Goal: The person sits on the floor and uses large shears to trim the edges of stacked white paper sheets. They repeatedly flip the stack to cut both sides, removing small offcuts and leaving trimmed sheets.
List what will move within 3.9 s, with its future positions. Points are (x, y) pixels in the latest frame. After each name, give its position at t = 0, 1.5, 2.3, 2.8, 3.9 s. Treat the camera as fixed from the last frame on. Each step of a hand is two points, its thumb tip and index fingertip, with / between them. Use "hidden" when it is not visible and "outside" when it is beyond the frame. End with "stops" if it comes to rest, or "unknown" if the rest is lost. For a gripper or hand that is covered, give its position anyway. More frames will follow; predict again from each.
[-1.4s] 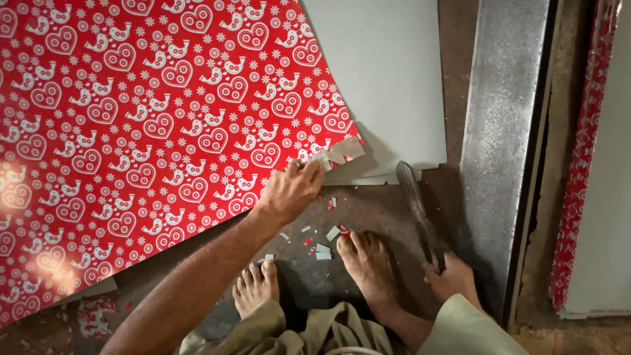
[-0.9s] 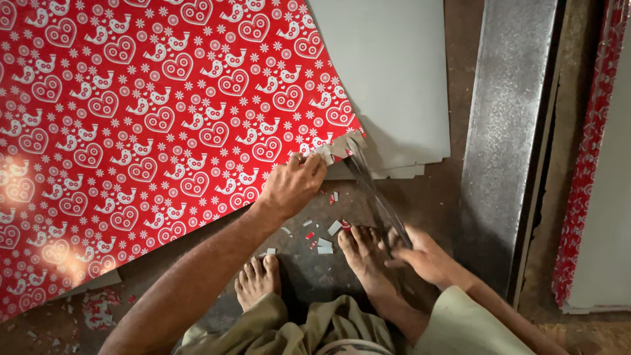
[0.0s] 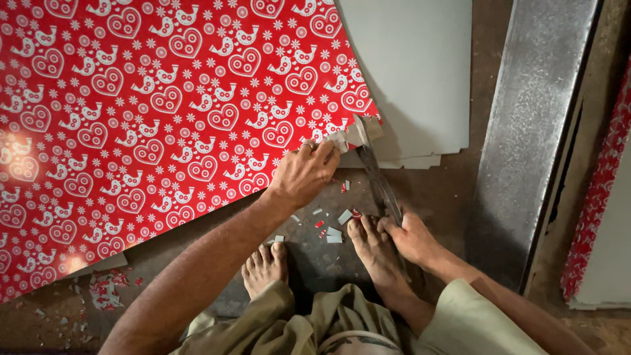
large metal shears: (383, 189) (392, 188) (390, 185) (380, 195) (366, 190)
red sheet with white hearts and birds: (168, 108) (184, 115) (186, 118) (182, 120) (173, 123)
left hand: (326, 168)/(334, 148) (327, 160)/(325, 147) (325, 162)/(323, 146) (317, 153)/(322, 144) (320, 159)/(318, 146)
right hand: (384, 220)/(382, 215) (398, 226)/(390, 199) (398, 227)/(390, 199) (394, 241)/(381, 212) (368, 225)/(368, 214)

